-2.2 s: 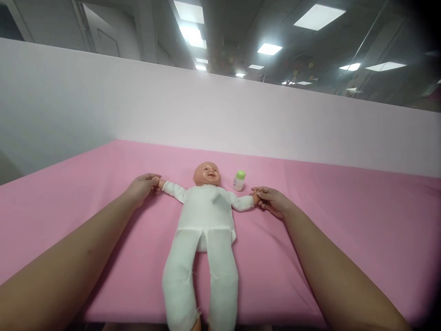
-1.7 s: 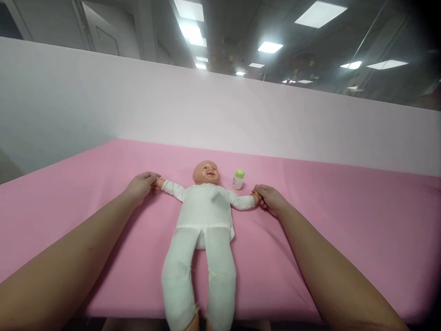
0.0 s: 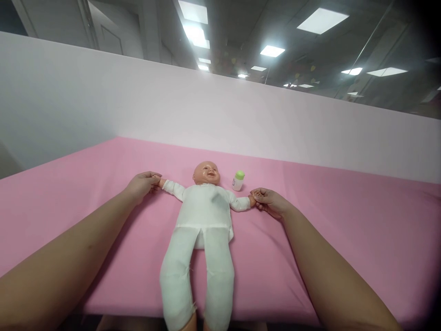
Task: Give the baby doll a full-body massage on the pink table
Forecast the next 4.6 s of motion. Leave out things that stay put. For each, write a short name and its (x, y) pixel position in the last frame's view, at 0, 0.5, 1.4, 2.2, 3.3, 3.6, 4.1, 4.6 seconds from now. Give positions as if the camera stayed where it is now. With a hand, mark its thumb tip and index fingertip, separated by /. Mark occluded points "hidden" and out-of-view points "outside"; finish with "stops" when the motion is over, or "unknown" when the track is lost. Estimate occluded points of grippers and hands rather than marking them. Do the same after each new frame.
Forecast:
left hand: (162, 180)/(161, 177) (160, 176)/(161, 177) (159, 174)/(161, 177) (174, 184)/(172, 185) unknown
right hand: (254, 197)/(252, 194) (252, 191)/(253, 197) (254, 187)/(258, 196) (246, 192)/(247, 190) (237, 193)/(241, 178) (247, 191)/(255, 184) (237, 195)/(238, 183) (227, 206)/(222, 197)

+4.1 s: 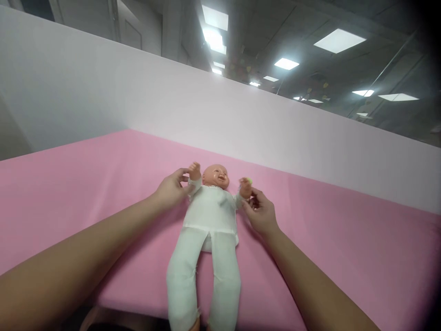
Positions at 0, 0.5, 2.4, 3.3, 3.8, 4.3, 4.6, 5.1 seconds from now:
left hand: (194, 187)/(194, 177) (197, 197)/(204, 191) (186, 179)/(182, 178) (202, 203)/(213, 198) (188, 177)/(186, 178) unknown
right hand: (244, 201)/(247, 189) (234, 211)/(230, 201) (254, 194)/(254, 190) (233, 216)/(221, 210) (254, 193)/(258, 186) (255, 193)/(261, 187) (234, 213)/(228, 200) (235, 209)/(234, 195)

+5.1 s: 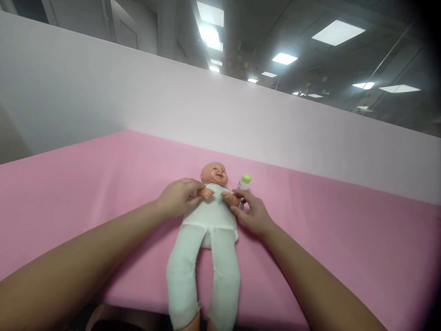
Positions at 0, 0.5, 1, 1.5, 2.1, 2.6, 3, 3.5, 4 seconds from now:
left hand: (203, 196)/(206, 190) (171, 175)/(166, 174) (185, 173)/(182, 167) (200, 201)/(211, 202) (168, 175)/(165, 173) (181, 172)/(179, 170) (205, 200)/(209, 203) (194, 179)/(193, 178) (166, 174)/(165, 175)
right hand: (234, 205)/(233, 192) (254, 192)/(256, 192) (250, 189)/(255, 178) (228, 213)/(216, 208) (257, 190)/(268, 182) (253, 189)/(268, 175) (227, 213)/(219, 209) (245, 193)/(249, 182) (257, 191)/(260, 188)

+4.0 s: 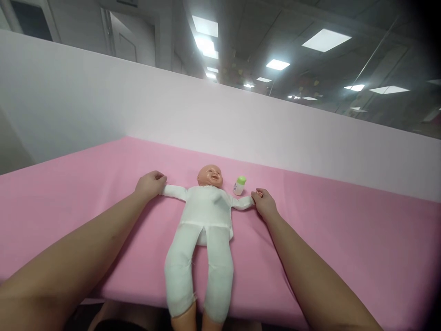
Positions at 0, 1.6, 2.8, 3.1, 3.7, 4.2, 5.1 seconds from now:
left hand: (165, 178)/(164, 179) (165, 178)/(166, 178) outside/(165, 291) outside/(157, 286) (196, 219)/(194, 204) (202, 208)/(200, 196) (163, 307)/(165, 279)
right hand: (253, 192)/(256, 189) (254, 189)/(249, 192) (247, 194)/(252, 186) (250, 190)/(257, 183) (223, 202)/(217, 193) (225, 204)/(220, 198) (250, 197)/(256, 198)

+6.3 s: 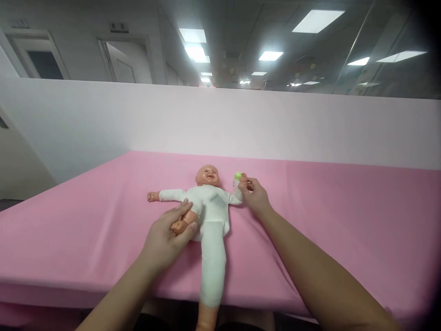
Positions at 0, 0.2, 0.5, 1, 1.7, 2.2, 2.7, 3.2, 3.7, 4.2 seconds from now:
left hand: (193, 223)/(190, 203) (171, 255)/(167, 224) (150, 295)/(153, 258) (174, 229)/(169, 205) (194, 218)/(192, 200) (157, 273)/(152, 241) (176, 229)/(170, 208) (198, 215)/(196, 199) (168, 256)/(165, 228) (161, 291)/(163, 260)
right hand: (241, 185)/(243, 180) (249, 186)/(254, 181) (248, 193)/(253, 188) (228, 192)/(228, 182) (224, 197)/(220, 189) (249, 188)/(257, 182) (230, 191)/(234, 175) (220, 205)/(205, 199) (243, 186)/(247, 177) (246, 190)/(255, 177)

